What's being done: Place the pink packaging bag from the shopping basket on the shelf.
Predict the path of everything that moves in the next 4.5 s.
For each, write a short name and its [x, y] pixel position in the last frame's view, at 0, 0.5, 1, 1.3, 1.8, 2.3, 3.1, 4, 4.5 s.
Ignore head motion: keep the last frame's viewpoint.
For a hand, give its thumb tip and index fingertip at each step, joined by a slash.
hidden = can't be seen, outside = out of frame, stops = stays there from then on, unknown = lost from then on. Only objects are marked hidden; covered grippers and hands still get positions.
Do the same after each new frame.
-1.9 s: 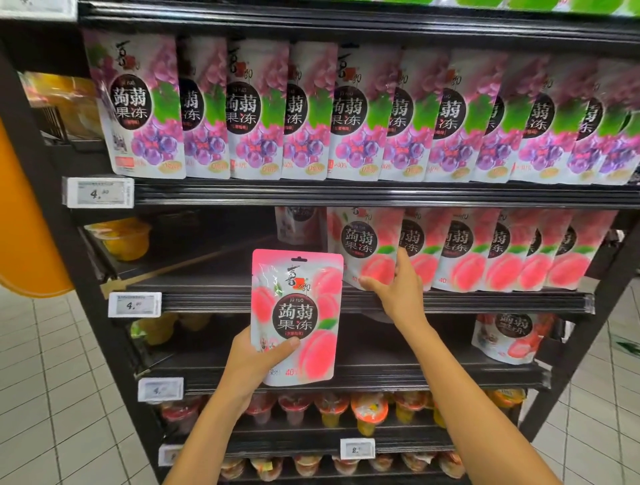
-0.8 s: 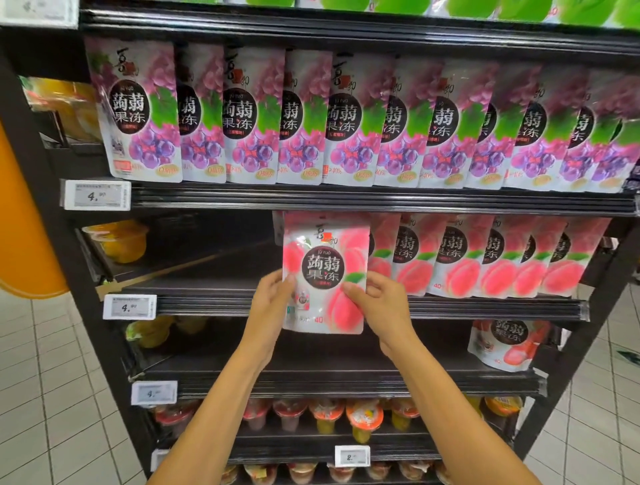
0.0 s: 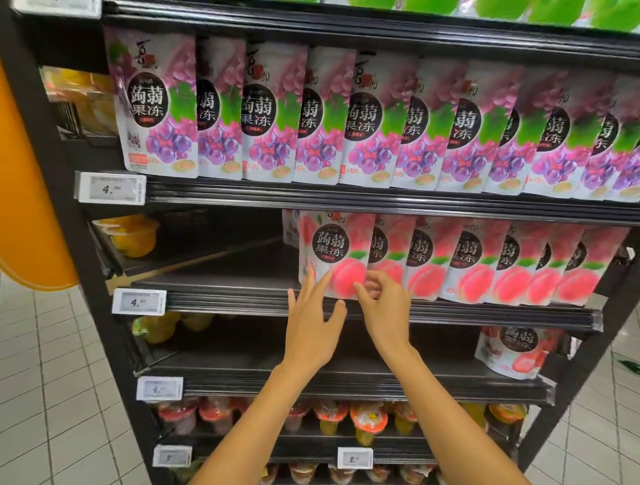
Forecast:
pink peach jelly pouch: hidden hidden hidden hidden outside outside outside outside [311, 376]
pink peach jelly pouch: hidden hidden hidden hidden outside outside outside [275, 481] [241, 378]
left hand: [342, 299]/[334, 266] [343, 296]/[335, 273] [333, 292]/[338, 275] [319, 313]/[332, 305] outside outside outside outside [247, 408]/[243, 388]
right hand: [357, 282]/[363, 272] [361, 279]/[368, 276] [367, 288]/[371, 281] [375, 311]/[374, 308] [361, 480]/[359, 482] outside outside outside [320, 394]/[326, 377]

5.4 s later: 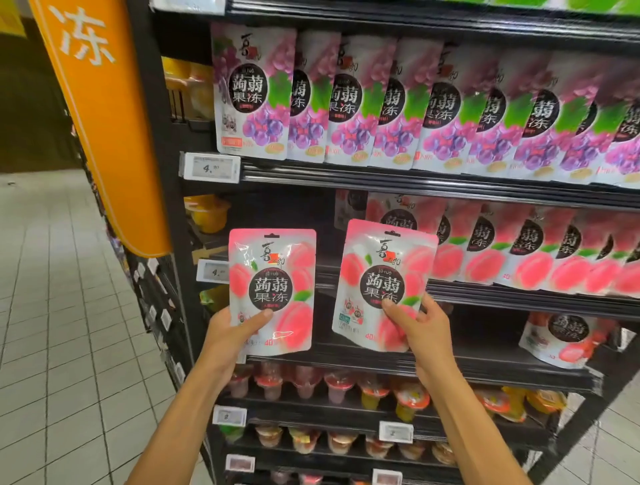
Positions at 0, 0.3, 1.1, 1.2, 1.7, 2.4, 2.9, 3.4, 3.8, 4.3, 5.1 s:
pink peach jelly pouch: [383, 286] [365, 250] [346, 233] [346, 231] [346, 232] [369, 225] stops
pink peach jelly pouch: [271, 291] [262, 287] [257, 284] [259, 285] [269, 292] [284, 279] [310, 248] [317, 228] [317, 230] [314, 228] [319, 223]
left hand: [271, 316]/[267, 298] [261, 311]/[258, 295] [255, 309]/[252, 293] [257, 309]/[255, 293] [267, 315]/[264, 299] [290, 303]/[278, 287] [294, 257]/[286, 244] [324, 264]/[324, 237] [318, 272]/[305, 234] [314, 272]/[304, 231] [307, 290]/[317, 278]
right hand: [382, 304]/[390, 292] [362, 261]/[370, 259] [345, 244]/[359, 248] [347, 254]/[360, 246] [351, 253]/[370, 244] [368, 248]/[372, 245] [329, 254]/[338, 240] [342, 230]/[344, 220] [344, 247]/[348, 238] [339, 248]/[342, 239] [350, 281]/[353, 276]

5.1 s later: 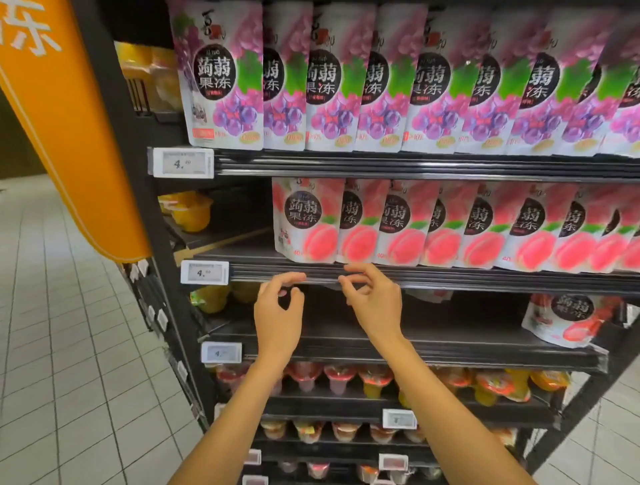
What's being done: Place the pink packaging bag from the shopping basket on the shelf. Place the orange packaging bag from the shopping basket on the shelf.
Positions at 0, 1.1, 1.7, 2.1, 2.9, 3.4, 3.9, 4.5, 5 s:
pink peach jelly pouch: hidden hidden hidden outside [357, 469] [318, 354] [314, 310] [277, 264] [235, 223]
pink peach jelly pouch: hidden outside outside outside outside [256, 359] [247, 313] [235, 288] [215, 277]
left hand: [297, 289]/[306, 275] outside outside outside outside/[304, 470] [241, 369]/[237, 342] [241, 327]/[225, 304] [223, 295]/[210, 278] [192, 284]/[190, 264]
right hand: [342, 276]/[345, 270] outside outside outside [364, 479]/outside [336, 371]/[337, 356] [331, 323]/[337, 315] [313, 279]/[315, 278] [280, 235]/[282, 244]

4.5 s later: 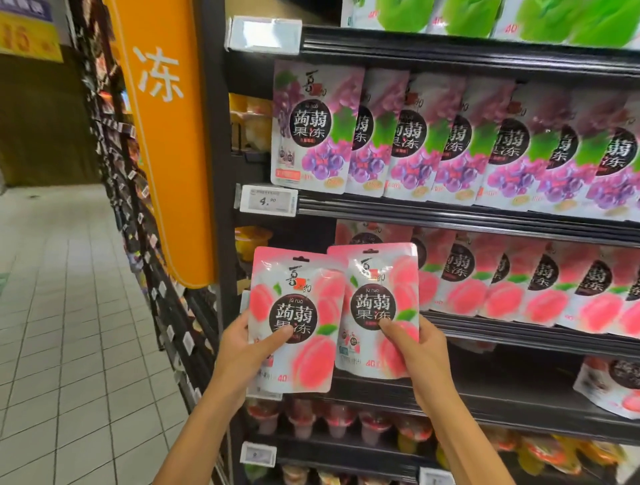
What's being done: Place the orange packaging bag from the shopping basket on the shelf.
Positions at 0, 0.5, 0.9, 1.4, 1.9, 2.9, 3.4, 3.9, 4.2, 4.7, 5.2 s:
pink peach jelly pouch: [376, 310] [344, 269] [331, 261] [334, 262] [334, 256] [347, 249] stops
pink peach jelly pouch: [295, 321] [273, 307] [269, 305] [268, 305] [276, 299] [305, 272] [292, 256] [292, 255] [293, 254] [291, 249] [291, 249]
left hand: [296, 330]/[278, 311] [264, 316]/[258, 295] [260, 313]/[255, 294] [259, 314]/[255, 294] [269, 307]/[264, 288] [279, 278]/[258, 256] [303, 302]/[290, 265] [300, 305]/[286, 265] [301, 305]/[288, 268] [323, 356]/[333, 346] outside
right hand: [381, 321]/[381, 320] [346, 273]/[348, 283] [327, 262]/[332, 266] [341, 287]/[355, 278] [339, 280]/[353, 271] [322, 270]/[326, 263] [319, 259]/[313, 249] [323, 277]/[324, 265] [329, 283]/[327, 275] [371, 352]/[362, 342] outside

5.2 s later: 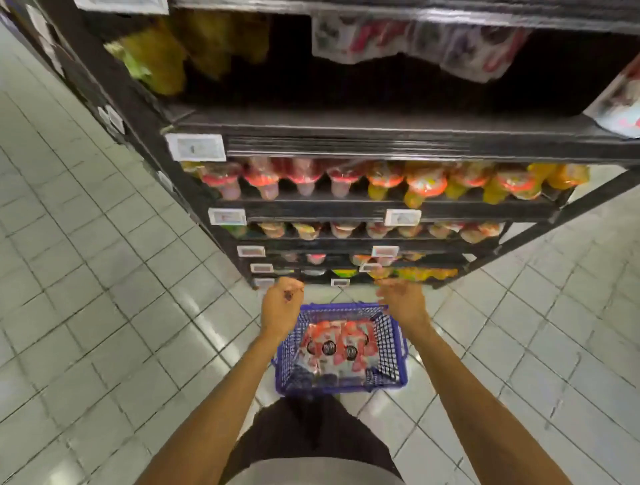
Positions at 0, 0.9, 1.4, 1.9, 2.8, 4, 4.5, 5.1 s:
orange strawberry jelly pouch: [351, 353] [351, 353] [349, 352] [386, 312] [536, 186] [630, 127] [638, 98] [623, 99]
orange strawberry jelly pouch: [329, 349] [329, 349] [329, 347] [342, 315] [453, 181] [548, 153] [542, 142] [537, 150]
left hand: [300, 292]/[302, 291] [320, 357]/[319, 362] [335, 350]/[319, 352] [347, 327]/[333, 310] [453, 202]/[437, 176] [548, 165]/[531, 151] [540, 152]/[525, 140] [534, 162]/[518, 150]
right hand: [382, 289]/[377, 292] [365, 360]/[365, 359] [343, 358]/[349, 359] [377, 324]/[377, 320] [502, 224]/[513, 228] [624, 144]/[625, 143] [630, 105]/outside [613, 138]/[636, 123]

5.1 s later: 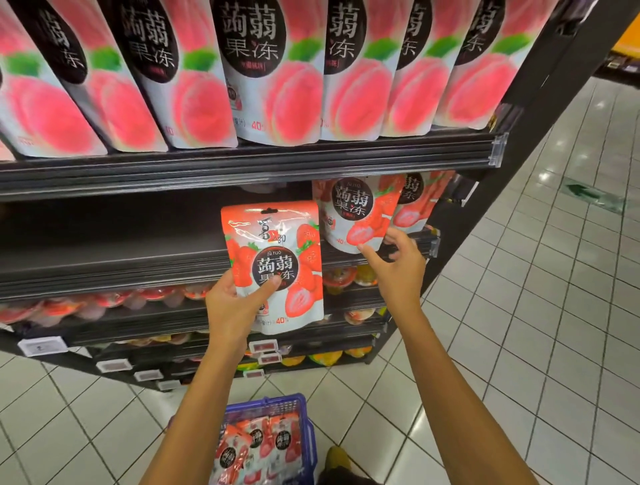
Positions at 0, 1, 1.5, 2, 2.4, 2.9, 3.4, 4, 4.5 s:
orange strawberry jelly pouch: [355, 208] [368, 203] [368, 203] [368, 203] [368, 203] [368, 203] [368, 203] hidden hidden
orange strawberry jelly pouch: [275, 268] [292, 261] [296, 224] [306, 217] [304, 212] [305, 209] [305, 209] hidden hidden
left hand: [277, 279]/[264, 267] [291, 270]/[276, 255] [278, 252]/[266, 227] [314, 266]/[295, 223] [313, 264]/[294, 221] [294, 272]/[296, 247] [209, 401]/[219, 393] [211, 459]/[211, 463] [233, 463]/[221, 461]
right hand: [359, 243]/[373, 228] [329, 258]/[324, 254] [311, 232]/[311, 218] [328, 236]/[328, 225] [340, 240]/[340, 232] [334, 248]/[340, 241] [274, 383]/[270, 387] [265, 457]/[262, 457] [259, 446]/[268, 444]

